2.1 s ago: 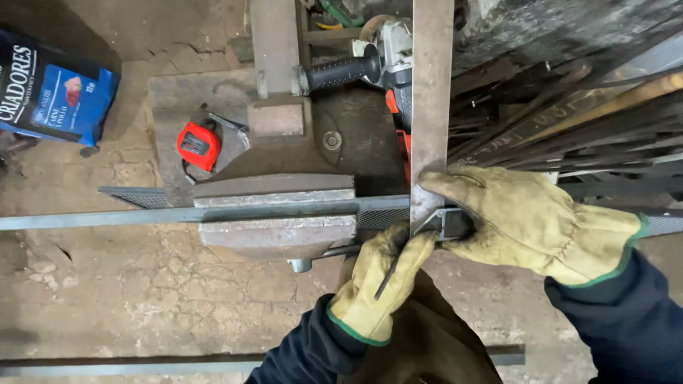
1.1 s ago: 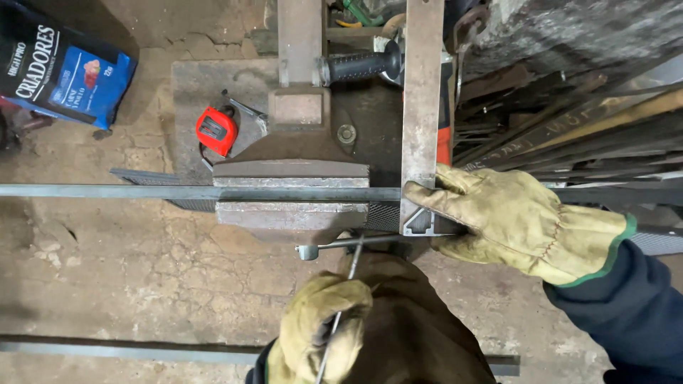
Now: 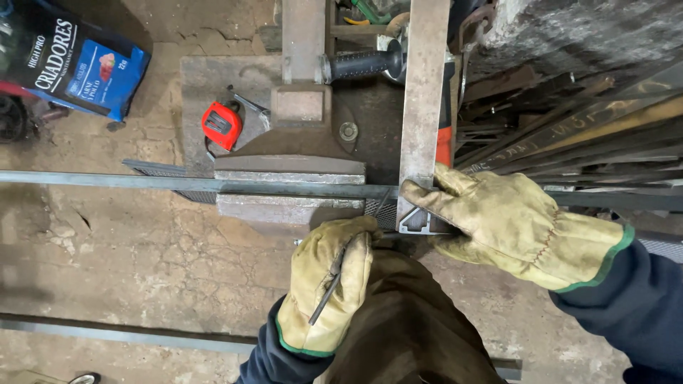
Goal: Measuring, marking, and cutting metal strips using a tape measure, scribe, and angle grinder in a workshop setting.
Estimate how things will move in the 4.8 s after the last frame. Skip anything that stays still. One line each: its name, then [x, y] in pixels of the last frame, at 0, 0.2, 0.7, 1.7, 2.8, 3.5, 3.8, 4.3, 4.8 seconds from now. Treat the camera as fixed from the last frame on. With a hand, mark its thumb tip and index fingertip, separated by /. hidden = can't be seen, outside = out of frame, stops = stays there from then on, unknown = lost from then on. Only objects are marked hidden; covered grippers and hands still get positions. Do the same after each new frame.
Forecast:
steel try square: [420, 126] [419, 126] [419, 124] [388, 198] [213, 101] hidden hidden hidden hidden
thin metal scribe: [344, 261] [345, 261] [350, 261] [324, 367] hidden hidden hidden hidden hidden
long framed metal mesh panel: [382, 211] [382, 211] [382, 211] [382, 211] [382, 211] [396, 223] [414, 234] [441, 251] [404, 256]
left hand: [363, 240]/[369, 223] [366, 239]/[370, 223] [373, 237]/[378, 224] outside/[325, 347] [209, 152]/[197, 158] [163, 212]/[148, 222] [143, 252]/[128, 262] [218, 220]/[206, 220] [212, 224]/[201, 223]
right hand: [454, 235]/[414, 186] [450, 237]/[420, 178] [439, 245]/[401, 188] [384, 326]/[357, 293] [343, 336]/[350, 322] [357, 249]/[367, 241] [344, 256]/[352, 248] [394, 313]/[403, 304] [383, 325]/[393, 313]

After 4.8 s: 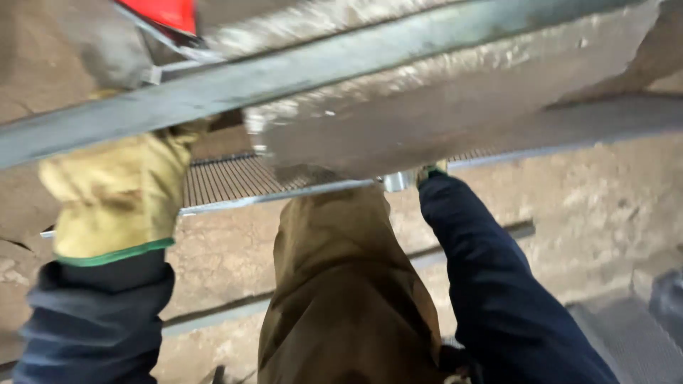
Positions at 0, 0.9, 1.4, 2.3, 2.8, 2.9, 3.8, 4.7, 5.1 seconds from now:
steel try square: hidden hidden [77, 5] outside stops
thin metal scribe: hidden hidden [218, 119] [146, 136] [84, 196] [85, 192] outside [29, 246] [95, 293]
red tape measure: [162, 13] [162, 13] [162, 13] [93, 2] outside outside [141, 17] [103, 190] [183, 254]
long framed metal mesh panel: [459, 155] [480, 104] [451, 122] stops
left hand: [198, 194]/[181, 198] [299, 114]/[263, 114] [196, 155]/[146, 131] [170, 158]/[166, 132] [106, 195]/[120, 198] [107, 193]/[125, 197] [63, 21]/[94, 43] outside/[44, 177] [113, 282]/[141, 251]
right hand: [435, 238]/[439, 223] [436, 249]/[438, 230] [422, 202]/[417, 179] [74, 54]/outside [105, 94]/outside [103, 83]/outside [150, 93]/outside [126, 60]/[137, 50] [146, 87]/[125, 46]

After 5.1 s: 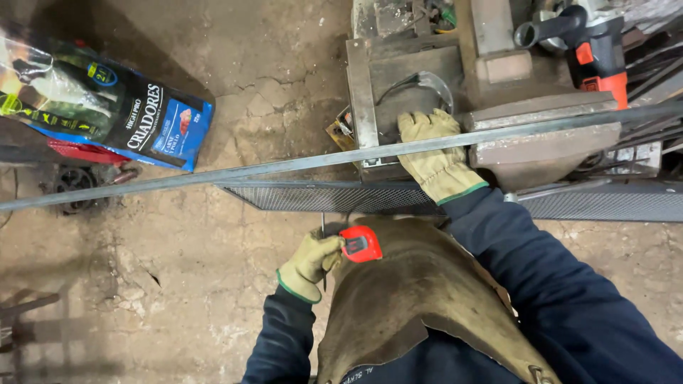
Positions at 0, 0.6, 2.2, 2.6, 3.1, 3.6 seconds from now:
red tape measure: [361, 244] [405, 243] hidden [603, 273] [561, 301] [659, 301]
left hand: [339, 240]/[349, 230] [394, 260]/[397, 229] unknown
right hand: [403, 136]/[406, 119] [424, 262]/[411, 242] outside outside/[658, 281] [643, 324]/[636, 299] outside

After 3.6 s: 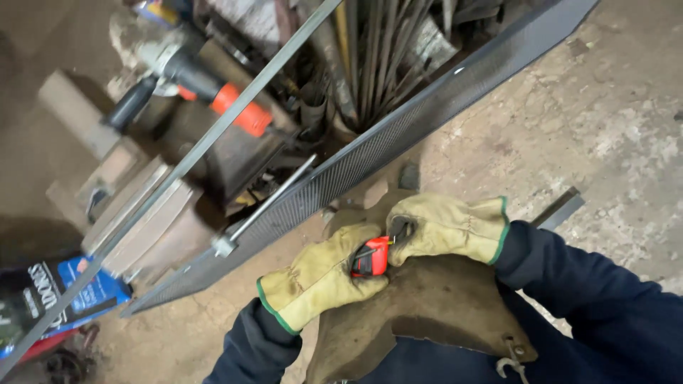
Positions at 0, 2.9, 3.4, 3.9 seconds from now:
red tape measure: [370, 257] hidden outside outside
right hand: [395, 259]/[395, 233] outside outside outside

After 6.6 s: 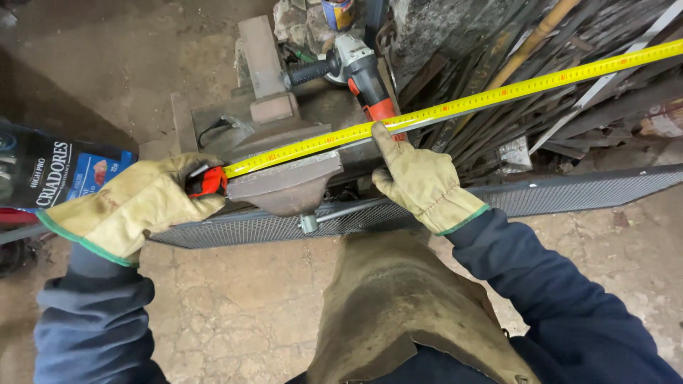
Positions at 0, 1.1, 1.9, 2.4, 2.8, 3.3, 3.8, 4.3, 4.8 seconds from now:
thin metal scribe: [194, 174] [209, 203] [208, 214] [208, 228] [217, 207] [217, 204] [217, 207] [227, 191] [238, 175]
red tape measure: [209, 182] [213, 191] [212, 196] [215, 185] [231, 179] [224, 180] [220, 186] [232, 181] [251, 165]
left hand: [218, 206]/[216, 170] [220, 167]/[230, 190] [220, 212]/[220, 175] [221, 221]/[219, 198] [238, 211]/[223, 171] [233, 210]/[223, 167] [232, 214]/[225, 165] [242, 198]/[236, 155] [267, 183]/[251, 146]
right hand: [376, 180]/[384, 122] [370, 170]/[370, 123] [391, 116]/[402, 90] [380, 128]/[381, 111] [392, 128]/[394, 120] [396, 122]/[394, 111] [417, 113]/[425, 98] [385, 127]/[390, 118] [378, 125]/[348, 127]

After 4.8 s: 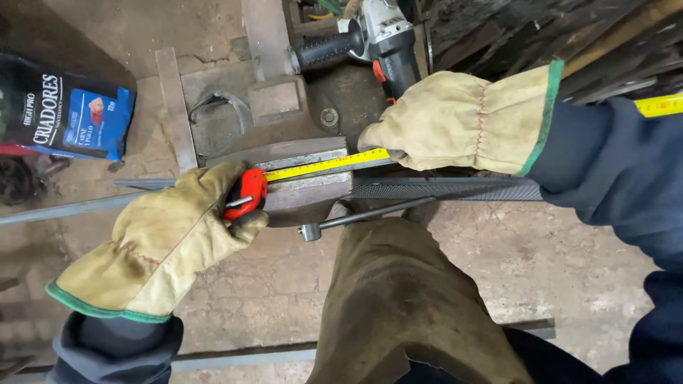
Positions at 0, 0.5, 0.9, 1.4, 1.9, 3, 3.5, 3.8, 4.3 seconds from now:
thin metal scribe: [231, 205] [265, 218] [276, 205] [282, 195] [304, 261] [322, 297] [349, 261] [357, 237] [356, 237]
red tape measure: [246, 195] [280, 187] [288, 178] [294, 176] [278, 189] [289, 185] [284, 189] [281, 188] [279, 193]
left hand: [264, 217]/[248, 165] [291, 218]/[260, 158] [307, 205]/[267, 150] [313, 199]/[280, 149] [324, 271]/[340, 226] [330, 297]/[325, 282] [374, 232]/[366, 212] [377, 216]/[372, 193] [379, 208]/[371, 187]
right hand: [404, 154]/[368, 148] [403, 148]/[339, 153] [388, 142]/[327, 152] [386, 45]/[390, 32] [457, 78]/[458, 108] [466, 70]/[465, 100] [448, 68]/[457, 99] [433, 64]/[448, 90] [410, 36]/[434, 44]

